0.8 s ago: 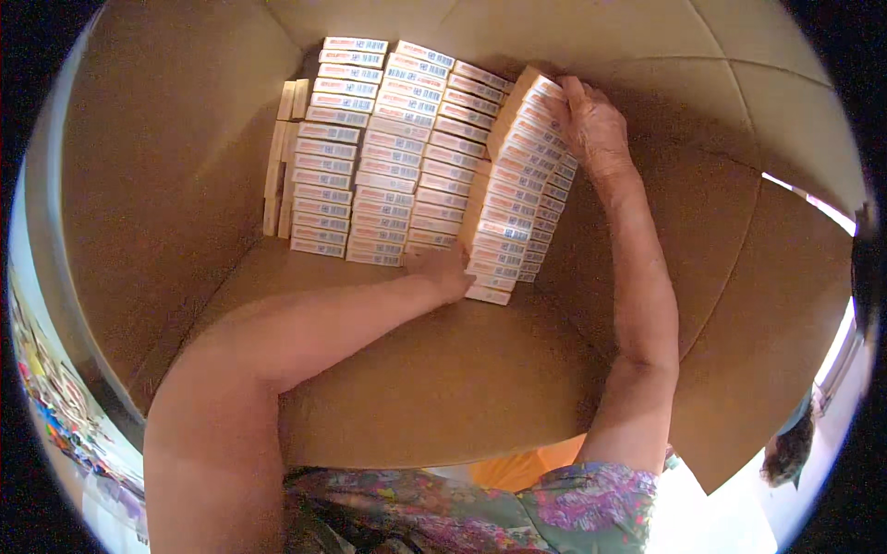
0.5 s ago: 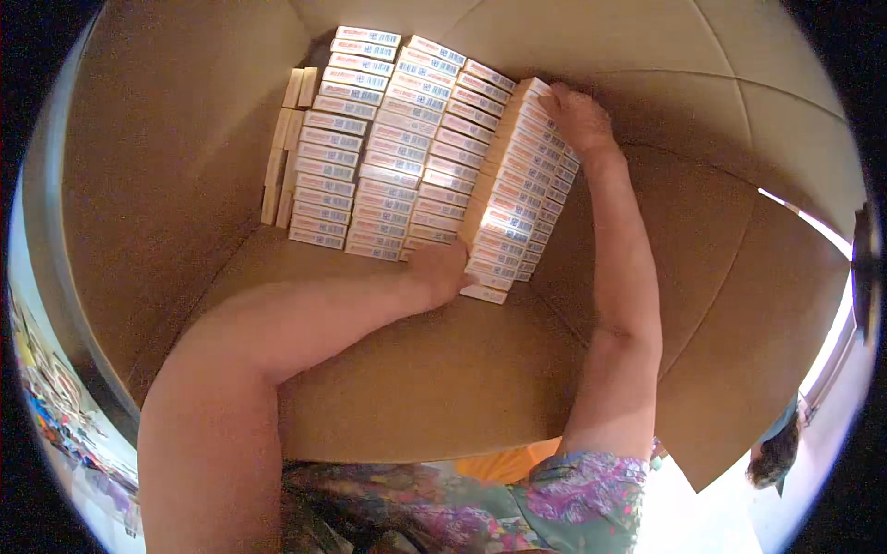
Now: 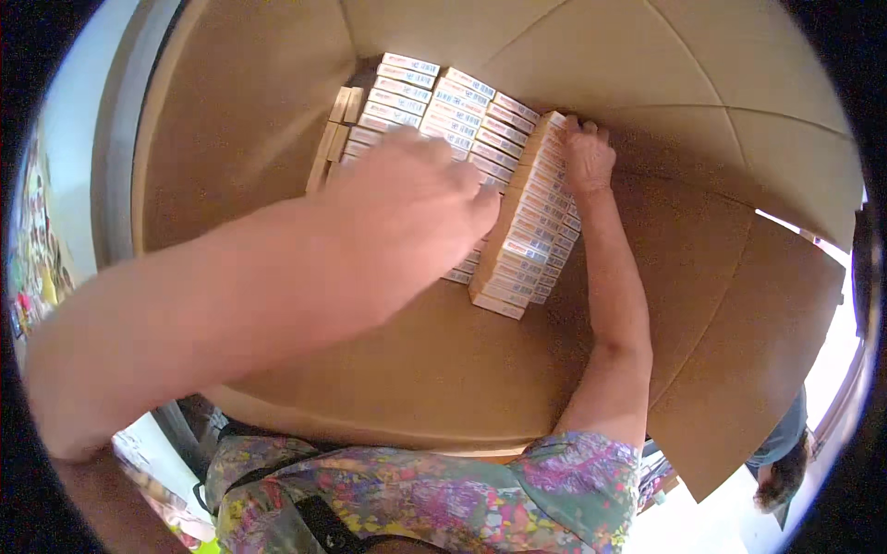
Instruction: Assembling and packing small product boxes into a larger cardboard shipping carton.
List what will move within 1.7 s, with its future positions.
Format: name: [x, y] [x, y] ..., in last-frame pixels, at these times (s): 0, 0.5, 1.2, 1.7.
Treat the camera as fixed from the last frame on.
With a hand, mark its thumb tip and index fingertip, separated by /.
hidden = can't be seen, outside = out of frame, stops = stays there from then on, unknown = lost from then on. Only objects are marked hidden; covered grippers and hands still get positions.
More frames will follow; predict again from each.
row of small white and orange product boxes: [531, 216] [533, 217] [546, 233] [552, 212]
left hand: [420, 240]/[445, 190] [190, 198]/[154, 96] [198, 173]/[175, 87] [191, 193]/[178, 94]
right hand: [561, 131]/[569, 123] [523, 141]/[527, 119] [540, 167]/[550, 147] [491, 293]/[500, 277]

